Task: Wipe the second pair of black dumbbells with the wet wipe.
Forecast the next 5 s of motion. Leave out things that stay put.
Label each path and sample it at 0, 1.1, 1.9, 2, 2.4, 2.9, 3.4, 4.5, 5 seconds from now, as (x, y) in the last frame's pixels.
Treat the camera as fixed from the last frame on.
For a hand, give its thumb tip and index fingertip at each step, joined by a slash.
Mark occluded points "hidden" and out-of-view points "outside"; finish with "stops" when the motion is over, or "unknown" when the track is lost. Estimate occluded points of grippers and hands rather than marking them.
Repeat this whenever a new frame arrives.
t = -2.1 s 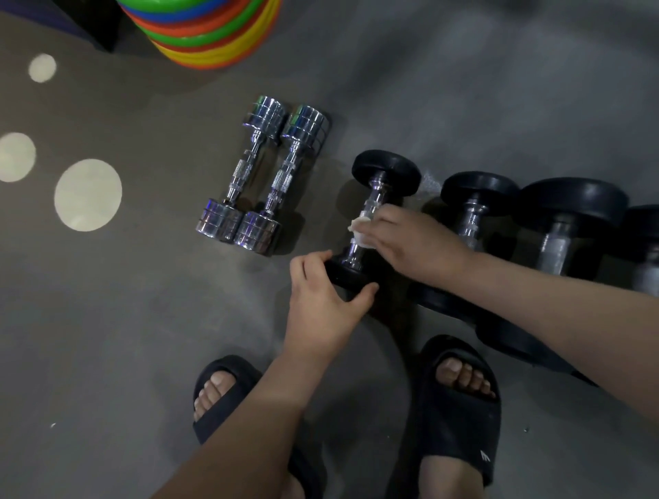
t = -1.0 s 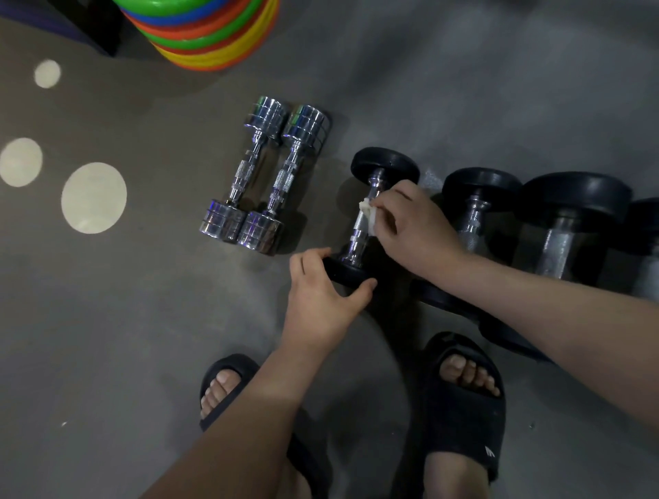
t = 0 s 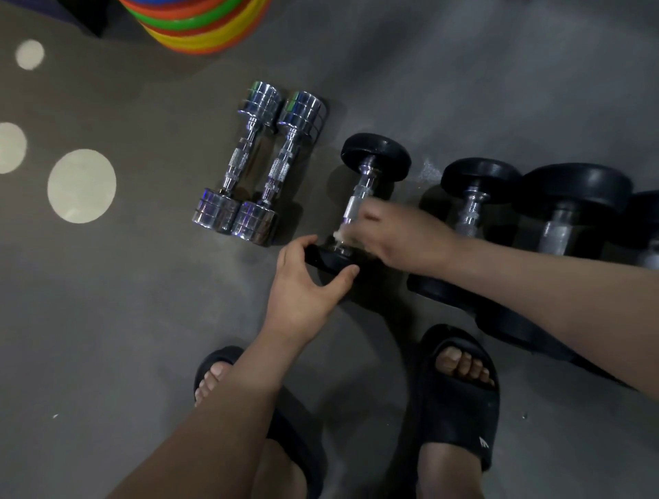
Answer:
small black dumbbell with chrome handle: (355, 204) (344, 206) (335, 201) (331, 198) (323, 196) (331, 199) (341, 218) (333, 212) (343, 215)
white wet wipe: (341, 237) (345, 209) (327, 202) (321, 226) (311, 214) (367, 192) (374, 207) (318, 239) (335, 226)
left hand: (353, 269)/(319, 239) (329, 259)/(293, 238) (306, 249)/(298, 233) (298, 246)/(290, 229) (292, 241)/(288, 234) (330, 224)/(315, 219) (353, 246)/(341, 250) (295, 246)/(306, 240) (318, 249)/(321, 246)
right hand: (361, 242)/(344, 232) (353, 214)/(350, 206) (339, 217)/(335, 199) (337, 247)/(326, 232) (332, 229)/(320, 215) (379, 189)/(378, 192) (384, 203)/(374, 197) (333, 248)/(324, 243) (349, 231)/(335, 216)

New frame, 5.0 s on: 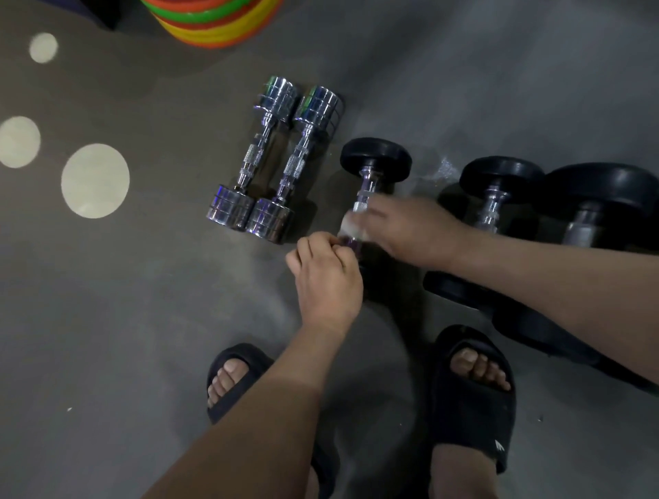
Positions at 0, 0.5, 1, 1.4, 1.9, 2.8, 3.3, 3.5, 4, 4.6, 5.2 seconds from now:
small black dumbbell with chrome handle: (360, 214) (361, 215) (359, 213) (353, 211) (340, 205) (334, 205) (365, 217) stops
white wet wipe: (352, 224) (358, 204) (348, 246) (340, 246) (333, 212) (370, 206) (379, 202) (366, 195) (361, 187) (395, 172) (372, 229)
left hand: (335, 247)/(338, 245) (333, 249)/(337, 249) (331, 249)/(333, 247) (316, 248)/(321, 245) (293, 236)/(292, 227) (338, 231)/(320, 227) (368, 243)/(354, 235) (348, 234)/(346, 236) (346, 223)/(343, 236) (351, 221)/(352, 243) (345, 222)/(345, 246)
right hand: (367, 230)/(352, 214) (369, 211)/(358, 192) (369, 255)/(350, 251) (358, 253)/(341, 245) (352, 222)/(339, 213) (383, 199)/(379, 199) (387, 206)/(385, 196) (380, 199)/(370, 179) (377, 189)/(367, 176) (406, 167)/(418, 171) (373, 212)/(371, 213)

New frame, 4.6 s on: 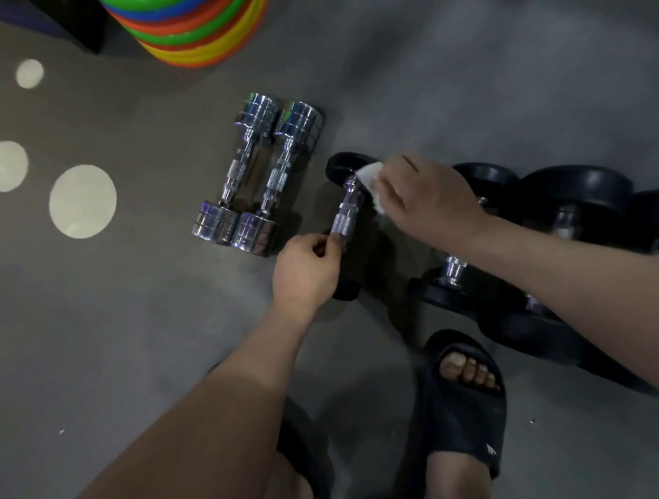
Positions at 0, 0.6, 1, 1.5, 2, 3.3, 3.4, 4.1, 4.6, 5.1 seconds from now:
small black dumbbell with chrome handle: (343, 224) (343, 224) (344, 223) (341, 222) (353, 226) (368, 192) (368, 192) (367, 192) (376, 198) (379, 206)
white wet wipe: (372, 182) (354, 239) (353, 236) (337, 227) (351, 225) (355, 180) (344, 172) (368, 180) (385, 186) (377, 188)
left hand: (333, 231)/(335, 253) (327, 233)/(329, 256) (343, 236)/(331, 218) (328, 229)/(327, 210) (351, 209)/(340, 241) (360, 200)/(355, 164) (338, 187)/(331, 157) (391, 185)/(392, 166) (376, 204)/(379, 169) (393, 204)/(383, 191)
right hand: (382, 177)/(394, 180) (353, 222)/(351, 223) (357, 210)/(357, 229) (364, 215)/(359, 221) (374, 208)/(370, 226) (393, 135)/(392, 144) (395, 136)/(391, 145) (394, 140)/(390, 144) (408, 152)/(391, 136) (367, 152)/(381, 150)

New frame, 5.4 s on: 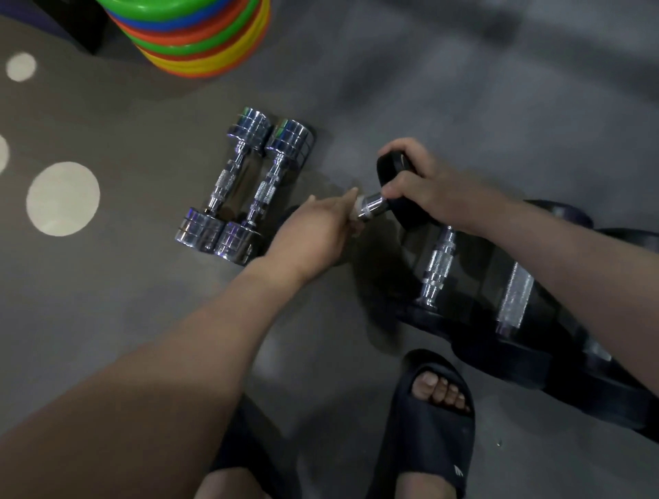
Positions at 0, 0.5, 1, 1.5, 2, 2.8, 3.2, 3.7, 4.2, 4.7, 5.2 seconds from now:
small black dumbbell with chrome handle: (355, 214) (349, 218) (351, 220) (351, 219) (351, 218) (355, 220) (354, 231) (352, 232) (358, 232) (360, 233) (363, 243)
white wet wipe: (356, 209) (358, 214) (346, 218) (351, 217) (358, 212) (357, 202) (345, 229) (355, 236) (342, 225) (368, 216) (355, 237)
left hand: (357, 221)/(357, 193) (356, 229)/(344, 213) (348, 230)/(348, 209) (354, 235)/(356, 217) (345, 206)/(346, 216) (356, 206)/(358, 213) (338, 236)/(334, 245) (358, 246)/(346, 234) (329, 232)/(339, 221) (363, 231)/(362, 210) (352, 265)/(352, 269)
right hand: (383, 185)/(379, 159) (364, 161)/(369, 131) (375, 151)/(376, 165) (383, 149)/(380, 168) (383, 149)/(376, 161) (387, 151)/(378, 160) (375, 170)/(361, 157) (371, 162)/(359, 156) (370, 179)/(371, 163) (367, 180)/(369, 159) (384, 209)/(369, 160)

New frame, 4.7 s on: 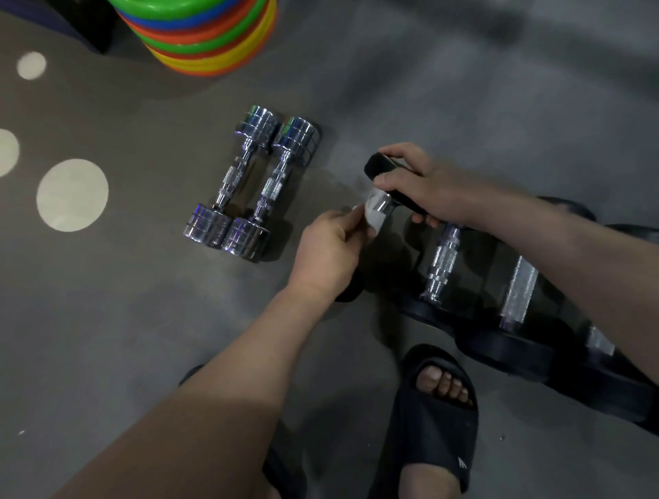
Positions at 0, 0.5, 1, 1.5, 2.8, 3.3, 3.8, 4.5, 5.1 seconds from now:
small black dumbbell with chrome handle: (367, 228) (370, 239) (360, 216) (360, 230) (360, 227) (344, 213) (365, 222) (354, 213) (356, 225)
white wet wipe: (375, 212) (362, 233) (359, 207) hidden (377, 204) (377, 206) (377, 209) (374, 197) (348, 225)
left hand: (370, 226)/(369, 206) (359, 260)/(359, 264) (344, 235)/(348, 220) (377, 225)/(377, 223) (365, 234)/(365, 227) (366, 215)/(362, 203) (368, 235)/(367, 231) (365, 214)/(363, 206) (351, 251)/(341, 240)
right hand: (375, 176)/(376, 156) (392, 204)/(377, 157) (388, 163)/(388, 144) (378, 176)/(367, 147) (373, 175)/(373, 165) (369, 149)/(377, 172) (384, 186)/(382, 160) (380, 145)/(396, 186) (375, 187)/(383, 188)

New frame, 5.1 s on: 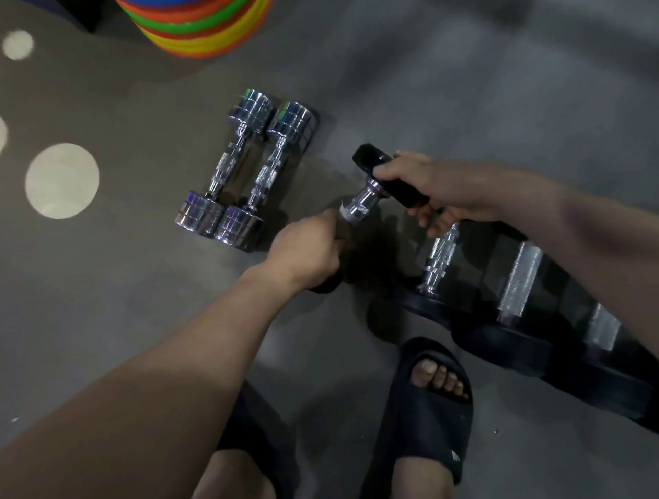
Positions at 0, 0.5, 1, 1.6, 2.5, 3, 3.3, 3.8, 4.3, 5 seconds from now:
small black dumbbell with chrome handle: (352, 215) (331, 207) (334, 197) (308, 199) stops
small black dumbbell with chrome handle: (441, 254) (441, 254) (441, 254) (441, 254) (445, 253) (426, 247) (393, 233) (403, 238) (406, 241) (405, 246)
white wet wipe: (345, 215) (318, 224) (326, 231) (291, 235) (366, 222) (382, 267) (348, 224) (386, 205) (410, 235) (407, 241)
left hand: (347, 242)/(337, 230) (315, 236)/(304, 236) (321, 234)/(311, 239) (276, 238)/(279, 238) (379, 230)/(365, 242) (393, 291)/(373, 274) (352, 217)/(366, 245) (382, 221)/(380, 202) (398, 252)/(400, 241) (406, 245)/(392, 265)
right hand: (372, 175)/(381, 177) (338, 137)/(359, 173) (356, 124)/(360, 151) (333, 155)/(357, 156) (476, 188)/(487, 210) (461, 198)/(455, 173) (425, 187)/(430, 174) (444, 198)/(449, 184) (448, 202)/(454, 192) (453, 212)/(459, 197)

